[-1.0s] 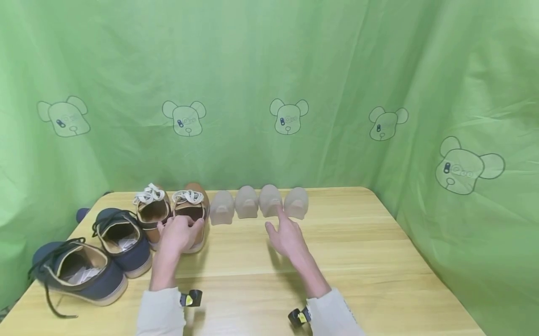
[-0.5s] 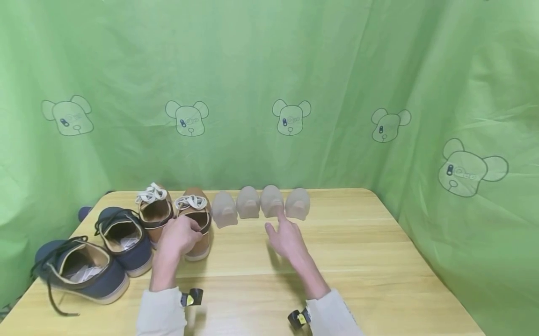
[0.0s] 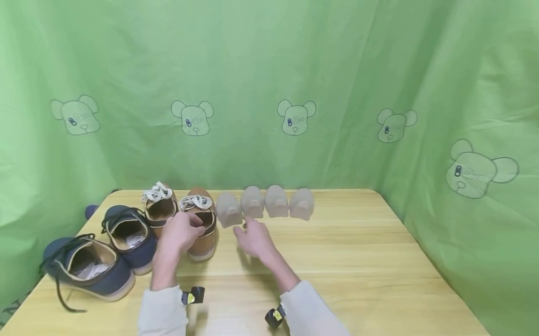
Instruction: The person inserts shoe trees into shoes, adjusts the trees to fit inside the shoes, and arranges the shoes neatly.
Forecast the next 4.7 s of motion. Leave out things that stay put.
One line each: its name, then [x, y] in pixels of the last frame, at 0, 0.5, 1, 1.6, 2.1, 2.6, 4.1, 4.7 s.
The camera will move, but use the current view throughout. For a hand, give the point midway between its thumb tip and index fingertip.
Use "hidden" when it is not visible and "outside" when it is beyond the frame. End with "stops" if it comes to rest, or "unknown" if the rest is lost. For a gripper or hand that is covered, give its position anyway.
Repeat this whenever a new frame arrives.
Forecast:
brown shoe with white laces: [200, 223] [200, 223] [200, 223] [201, 224] [202, 230] [205, 236] [205, 229] [232, 224]
left hand: [217, 227] [212, 220] [212, 219] [204, 212] [203, 214] [208, 222] [201, 214] [229, 210]
right hand: [252, 218] [231, 215] [227, 219] [229, 221] [231, 227] [233, 231] [233, 218] [261, 216]

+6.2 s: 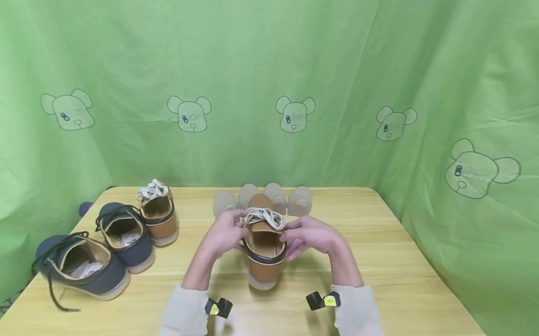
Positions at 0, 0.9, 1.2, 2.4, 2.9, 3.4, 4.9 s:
brown shoe with white laces: [264, 242] [265, 254] stops
left hand: [264, 223] [264, 235] [267, 234] [275, 230] stops
right hand: [293, 240] [293, 248] [293, 247] [294, 249] [294, 250] [294, 250] [311, 191]

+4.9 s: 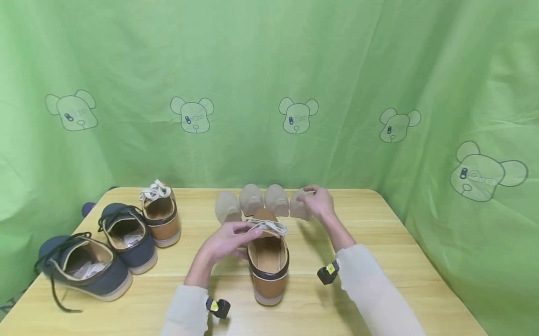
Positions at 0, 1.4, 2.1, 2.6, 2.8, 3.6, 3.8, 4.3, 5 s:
right hand: [314, 192] [320, 204] [321, 210] [321, 212] [321, 213] [324, 212] [325, 210] [325, 208] [326, 205]

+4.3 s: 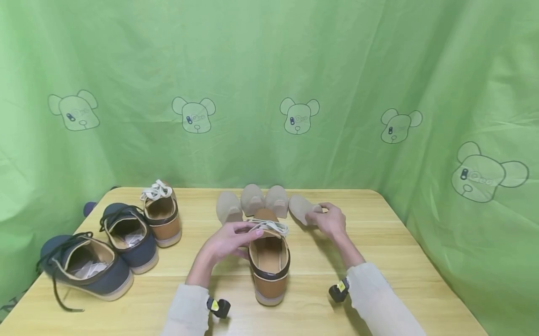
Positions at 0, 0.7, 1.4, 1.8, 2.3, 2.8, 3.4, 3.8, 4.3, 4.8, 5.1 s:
translucent plastic shoe tree: [302, 210] [304, 208] [301, 203] [299, 205] [297, 208] [299, 209] [295, 208] [294, 207] [290, 209] [290, 215] [291, 222]

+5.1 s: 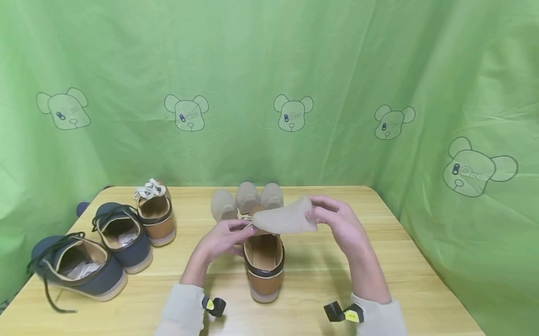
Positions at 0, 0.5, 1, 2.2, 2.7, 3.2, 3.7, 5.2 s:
translucent plastic shoe tree: [286, 219] [287, 227] [285, 240] [266, 245] stops
right hand: [320, 206] [321, 211] [313, 219] [281, 233] [278, 238] [282, 240] [286, 241] [282, 237]

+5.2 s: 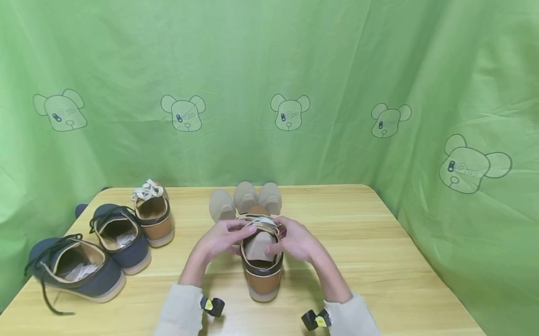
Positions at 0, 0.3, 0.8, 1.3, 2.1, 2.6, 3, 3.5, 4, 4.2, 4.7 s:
left hand: [269, 227] [269, 227] [269, 228] [271, 236] stops

